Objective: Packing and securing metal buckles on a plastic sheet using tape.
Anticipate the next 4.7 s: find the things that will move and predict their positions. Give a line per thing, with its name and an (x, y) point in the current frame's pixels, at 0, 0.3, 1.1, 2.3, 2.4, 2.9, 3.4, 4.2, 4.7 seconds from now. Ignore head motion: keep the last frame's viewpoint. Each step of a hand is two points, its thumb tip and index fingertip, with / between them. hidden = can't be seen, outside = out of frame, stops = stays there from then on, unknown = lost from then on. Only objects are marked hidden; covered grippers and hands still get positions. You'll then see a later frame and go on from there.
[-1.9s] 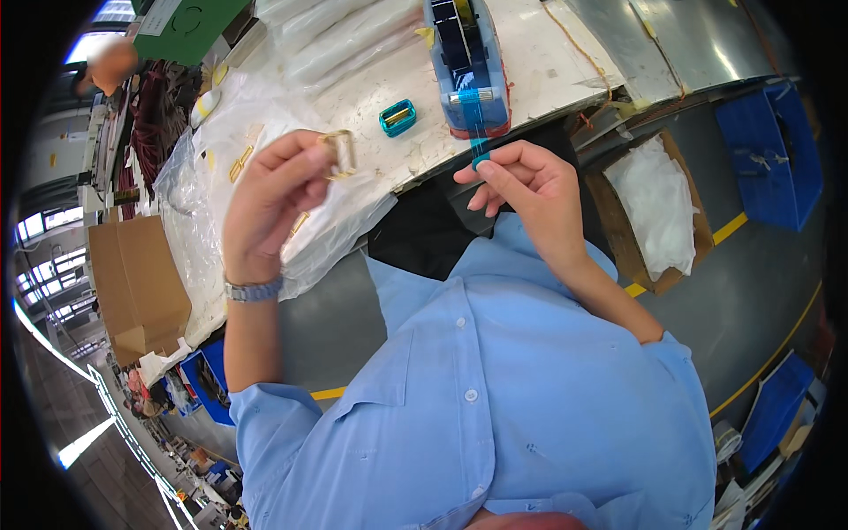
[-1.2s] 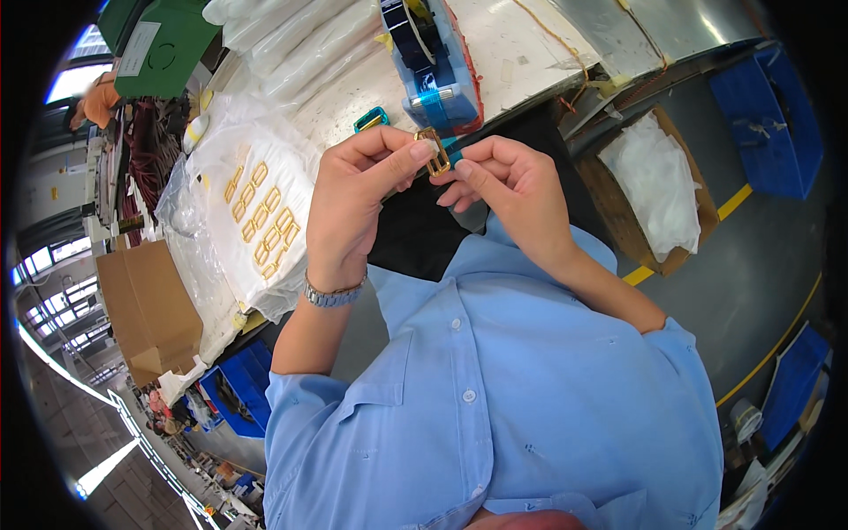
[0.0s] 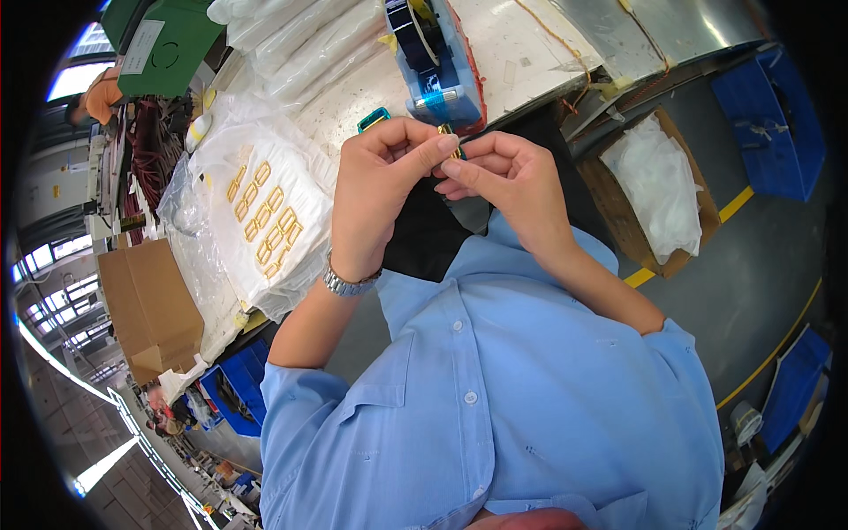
left hand: (448, 139)/(447, 143) (427, 142)/(436, 142) (438, 145)/(451, 153) (438, 155)/(449, 153) (439, 153)/(451, 154) (447, 173)/(443, 157) (450, 175)/(455, 174) (435, 131)/(419, 159) (432, 169)/(431, 134)
right hand: (451, 162)/(452, 159) (453, 167)/(453, 165) (457, 186)/(459, 179) (443, 177)/(445, 127) (442, 174)/(446, 131) (441, 165)/(441, 142) (462, 184)/(449, 180) (440, 177)/(440, 119) (436, 157)/(433, 130)

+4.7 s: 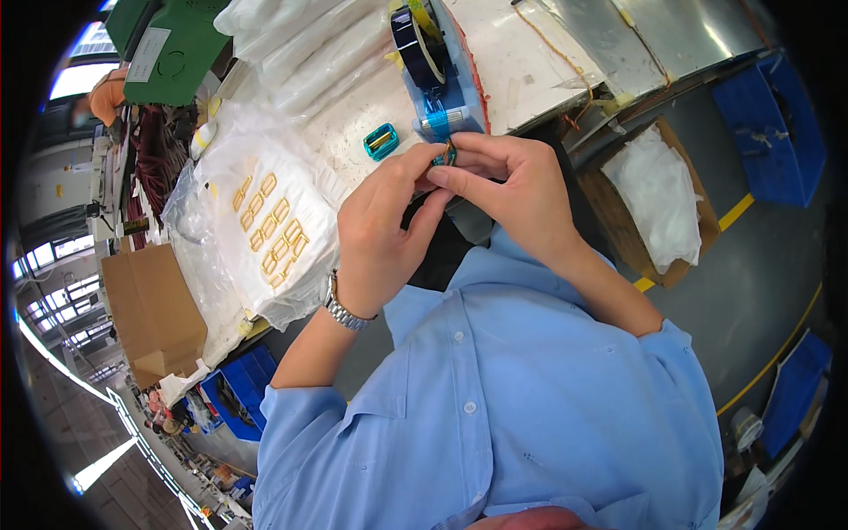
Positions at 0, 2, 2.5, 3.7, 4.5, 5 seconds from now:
gold metal buckle: (444, 156) (379, 135) stops
gold metal buckle: (268, 184) (268, 184) (270, 182) (446, 173) (453, 165) (458, 168)
blue tape strip: (439, 127) (440, 105) (472, 134) (448, 141) (445, 135) (447, 132)
left hand: (437, 185)/(436, 151) (297, 178)/(297, 170) (265, 182)/(264, 179) (436, 172)/(439, 175) (447, 165)/(449, 168) (447, 165)/(460, 159)
right hand: (441, 174)/(438, 147) (439, 95)/(439, 100) (482, 168)/(479, 174) (468, 188)/(452, 175) (455, 190)/(447, 174) (461, 191)/(452, 168)

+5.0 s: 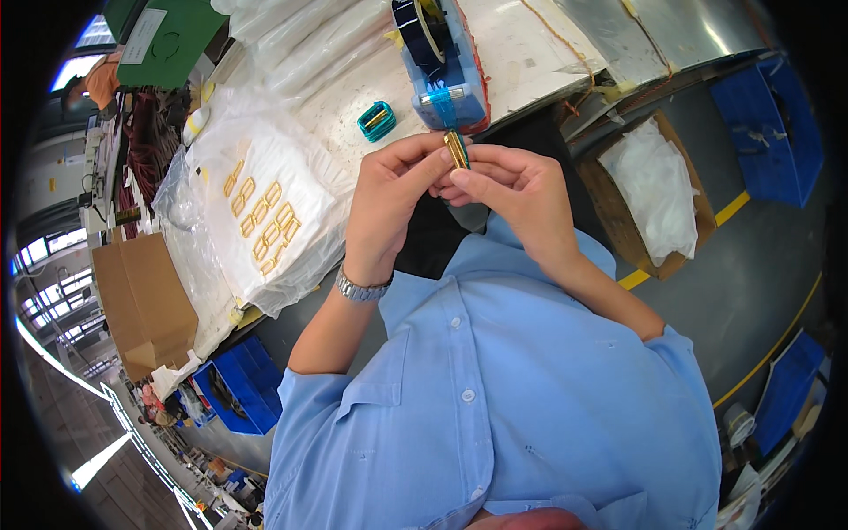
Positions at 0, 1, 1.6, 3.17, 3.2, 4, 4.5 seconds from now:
gold metal buckle: (456, 151) (450, 136) (449, 130) (449, 136) stops
left hand: (445, 147)/(458, 142) (447, 133)/(462, 144) (449, 156)/(447, 138) (429, 132)/(436, 146) (427, 132)/(435, 142) (443, 128)/(459, 136) (445, 126)/(447, 153)
right hand: (459, 173)/(449, 151) (451, 164)/(449, 119) (453, 149)/(449, 124) (454, 154)/(442, 139) (454, 154)/(442, 140) (461, 138)/(449, 144) (454, 134)/(446, 148)

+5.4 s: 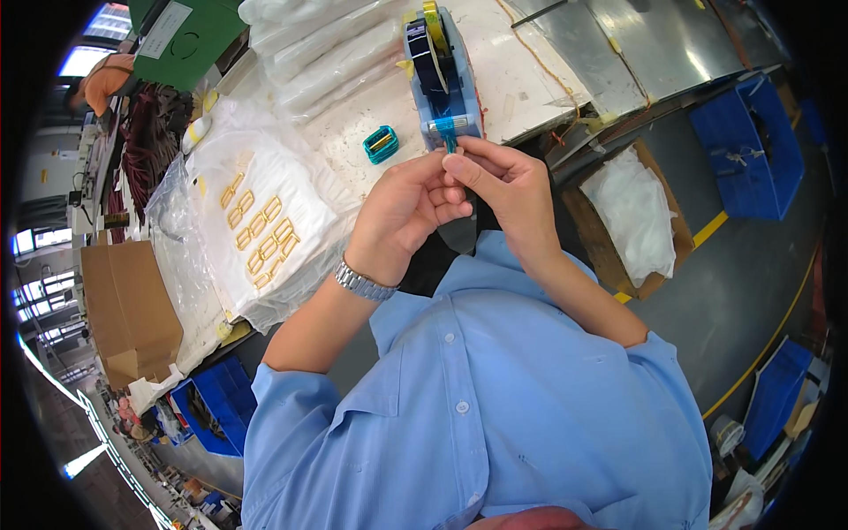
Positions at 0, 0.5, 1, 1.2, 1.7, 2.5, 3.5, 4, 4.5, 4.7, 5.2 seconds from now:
gold metal buckle: (452, 155) (446, 199) (440, 209) (432, 208) (376, 139) stops
gold metal buckle: (273, 208) (273, 208) (273, 208) (273, 208) (273, 208) (273, 208) (354, 203) (426, 203) (455, 194) (456, 194) (459, 187)
blue tape strip: (447, 132) (442, 122) (442, 122) (442, 122) (442, 122) (450, 114) (460, 168) (458, 171) (451, 158) (451, 158) (451, 151)
left hand: (443, 150)/(455, 164) (437, 184)/(454, 198) (416, 202)/(416, 198) (416, 207)/(412, 192) (379, 155)/(370, 122) (388, 164)/(381, 136) (272, 209)/(269, 208) (393, 195)/(408, 185) (435, 188)/(445, 186) (437, 188)/(446, 187) (450, 183)/(455, 183)
right hand: (453, 160)/(450, 144) (449, 222)/(432, 170) (442, 222)/(429, 185) (433, 206)/(428, 204) (428, 188)/(410, 186) (467, 138)/(461, 147) (472, 210)/(458, 207) (470, 210)/(458, 210) (469, 213)/(454, 212) (468, 215)/(455, 210) (461, 209)/(451, 203)

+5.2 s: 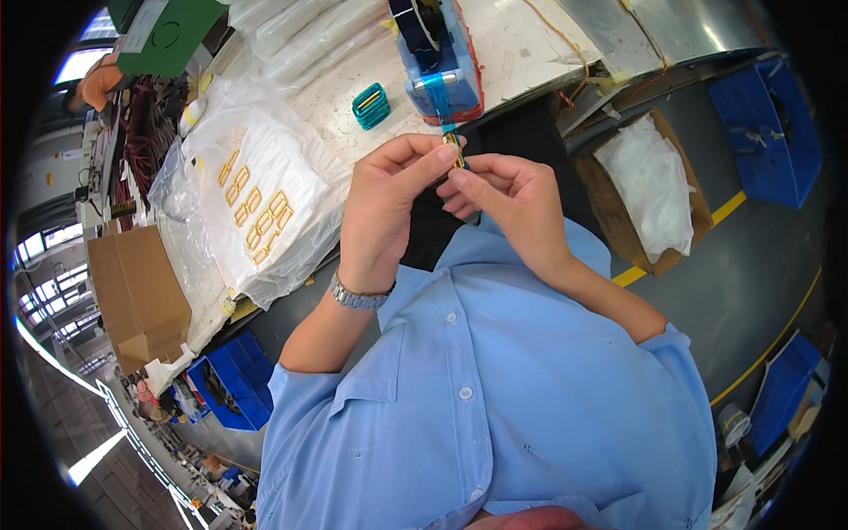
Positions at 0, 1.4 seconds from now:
right hand: (457, 175)/(448, 169) (462, 172)/(465, 133)

